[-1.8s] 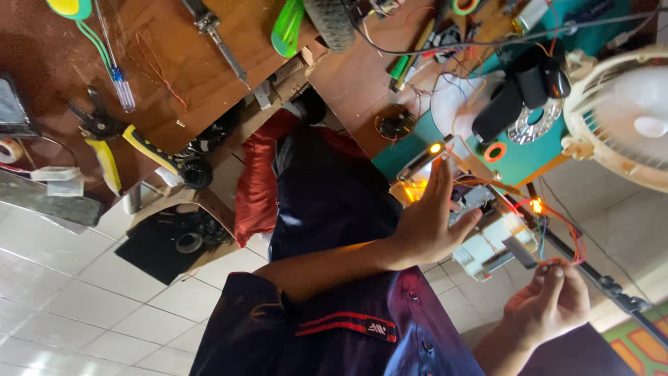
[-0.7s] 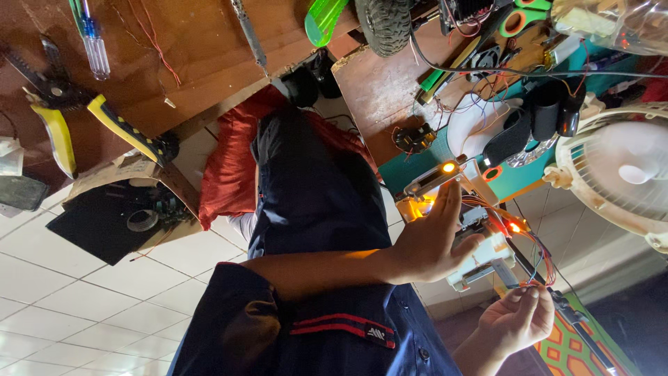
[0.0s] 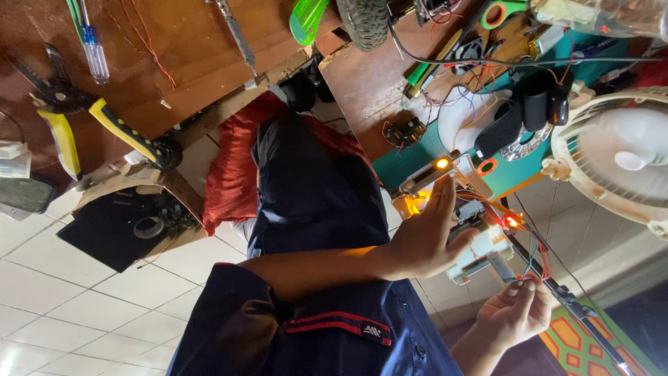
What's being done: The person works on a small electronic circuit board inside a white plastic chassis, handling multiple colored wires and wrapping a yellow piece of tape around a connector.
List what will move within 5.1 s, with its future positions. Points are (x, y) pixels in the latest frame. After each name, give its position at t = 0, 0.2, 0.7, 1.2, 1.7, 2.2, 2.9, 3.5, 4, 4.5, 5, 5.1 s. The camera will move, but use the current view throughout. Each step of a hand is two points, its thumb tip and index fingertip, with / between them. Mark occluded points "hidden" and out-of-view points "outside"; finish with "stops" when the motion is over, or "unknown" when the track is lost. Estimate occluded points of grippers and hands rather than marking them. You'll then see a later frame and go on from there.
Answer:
colored LED wire harness with small circuit board and yellow tape: (507, 234) (510, 235) (512, 237) (503, 246) (489, 243) (489, 250) (493, 258) (488, 253) (483, 247) (488, 253) (483, 247) (485, 248)
left hand: (475, 236)/(446, 176) (477, 236)/(447, 175) (471, 237)/(442, 179) (470, 239)/(463, 185) (431, 229)/(435, 178) (440, 249)/(462, 218) (478, 219)/(488, 212) (458, 209)/(461, 206) (427, 209)/(430, 205) (443, 214)/(447, 212) (469, 239)/(484, 233) (495, 271)/(508, 270)
right hand: (532, 283)/(537, 284) (532, 283)/(537, 282) (522, 276)/(527, 273) (502, 271)/(507, 266) (494, 264)/(498, 259) (487, 262)/(490, 258) (487, 270)/(491, 266) (486, 268)/(490, 264) (489, 268)/(493, 264) stops

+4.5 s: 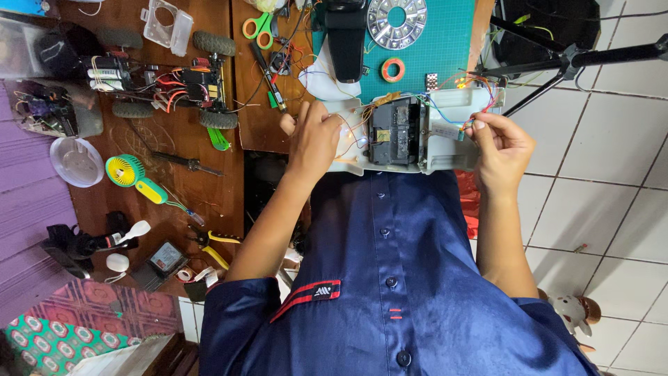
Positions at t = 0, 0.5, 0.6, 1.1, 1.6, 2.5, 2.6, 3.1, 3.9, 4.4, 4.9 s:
colored LED wire harness with small circuit board and yellow tape: (440, 115) (439, 113) (440, 112) (475, 112) (471, 112) (462, 109) (462, 109) (463, 111) (461, 110) stops
left hand: (341, 131)/(342, 127) (369, 128)/(367, 115) (405, 131)/(402, 122) (466, 127)/(464, 122) (460, 119)/(454, 122) (447, 112)/(443, 112) (446, 113)/(442, 112) (446, 113)/(443, 113) (448, 113)/(446, 113) (446, 116)/(443, 116) (450, 113)/(447, 110)
right hand: (478, 123)/(479, 116) (476, 121)/(477, 114) (476, 120)/(477, 113) (472, 122)/(494, 116) (469, 121)/(488, 120) (463, 118)/(481, 121) (464, 118)/(481, 119) (463, 120)/(478, 121) (465, 116)/(468, 107) (450, 121)/(463, 107) (456, 117)/(464, 105)

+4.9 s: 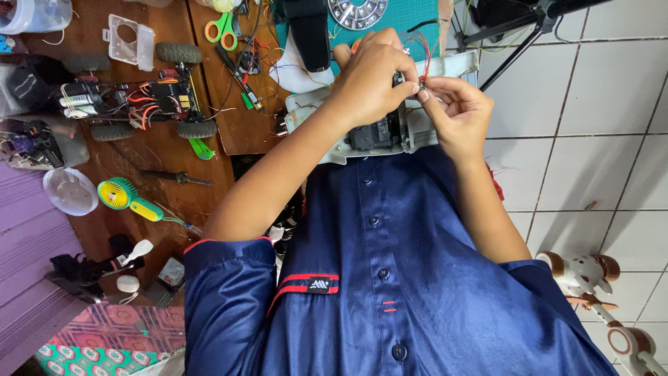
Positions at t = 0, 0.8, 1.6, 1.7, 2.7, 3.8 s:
right hand: (423, 93)/(429, 80) (422, 91)/(447, 83) stops

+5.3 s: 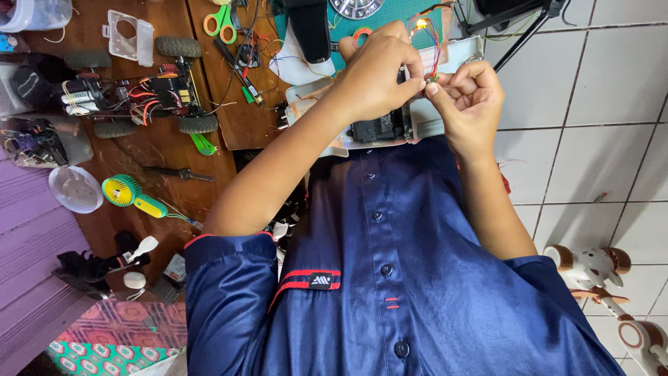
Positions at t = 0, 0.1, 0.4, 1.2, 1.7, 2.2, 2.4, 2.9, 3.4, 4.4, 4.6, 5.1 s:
colored LED wire harness with small circuit board and yellow tape: (432, 76) (433, 77) (432, 79) (420, 96) (420, 102) (423, 133) (426, 138) (423, 138) (421, 135) (413, 125) stops
left hand: (418, 89)/(411, 85) (420, 88)/(412, 85) (419, 90)/(411, 89) (384, 68)/(383, 48) (317, 112)/(318, 92) (331, 128)/(324, 107) (333, 125)/(328, 109) (336, 115)/(334, 109) (324, 115)/(320, 113) (323, 111)/(320, 111) stops
right hand: (431, 86)/(456, 80) (432, 86)/(456, 80) (433, 87)/(457, 83) (447, 90)/(474, 83) (464, 100)/(491, 93) (471, 127)/(499, 121) (475, 132)/(503, 128) (473, 132)/(501, 127) (473, 131)/(502, 125) (459, 117)/(485, 112) stops

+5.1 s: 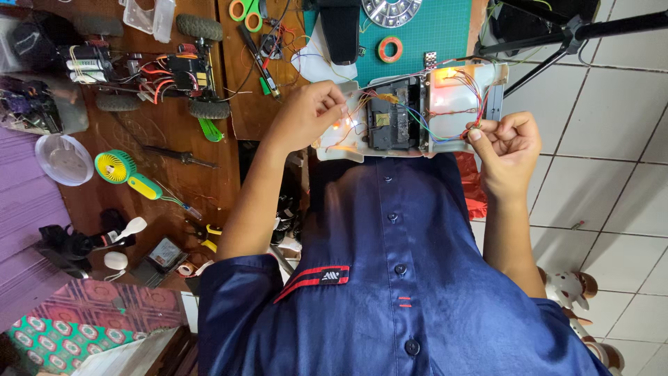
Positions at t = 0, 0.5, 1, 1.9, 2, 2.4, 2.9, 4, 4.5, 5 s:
colored LED wire harness with small circuit board and yellow tape: (432, 135) (424, 136) (417, 136) (420, 136) (420, 136) (426, 134) (430, 127) (439, 97) (435, 93) (416, 93)
left hand: (344, 110)/(340, 109) (336, 104)/(336, 102) (328, 97)/(329, 98) (325, 91)/(325, 92) (322, 90)/(324, 92) (327, 99)/(330, 94) (323, 97)/(326, 92) (323, 110)/(322, 103) (331, 126)/(325, 111) (328, 115)/(332, 105)
right hand: (475, 131)/(501, 129) (464, 130)/(486, 127) (458, 131)/(480, 129) (460, 130)/(483, 128) (461, 130)/(483, 128) (466, 128)/(487, 127) (470, 121)/(486, 122) (480, 117)/(487, 105) (486, 120)/(492, 106) (494, 124)/(500, 115)

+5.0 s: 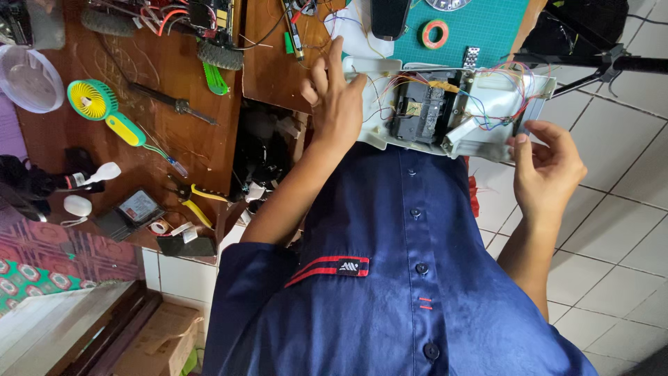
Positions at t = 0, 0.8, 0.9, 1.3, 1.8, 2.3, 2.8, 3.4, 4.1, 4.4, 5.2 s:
colored LED wire harness with small circuit board and yellow tape: (451, 88) (436, 87) (437, 88) (440, 80) (443, 84) (453, 92) (459, 108) (463, 112) (452, 114) (449, 108) (450, 96)
left hand: (356, 93)/(362, 83) (352, 94)/(357, 90) (351, 93)/(354, 89) (360, 97)/(358, 93) (362, 99)/(359, 95) (365, 103)/(363, 98) (383, 119)/(386, 110) (398, 125)/(401, 113) (367, 117)/(371, 104) (363, 121)/(370, 95) (453, 103)/(454, 94)
right hand: (524, 135)/(532, 126) (447, 109)/(453, 93) (450, 105)/(454, 89) (450, 106)/(458, 82) (454, 93)/(458, 85) (462, 99)/(467, 91) (481, 114)/(490, 106) (479, 121)/(493, 108) (475, 120)/(490, 103) (475, 114)/(480, 110) (576, 114)/(604, 93)

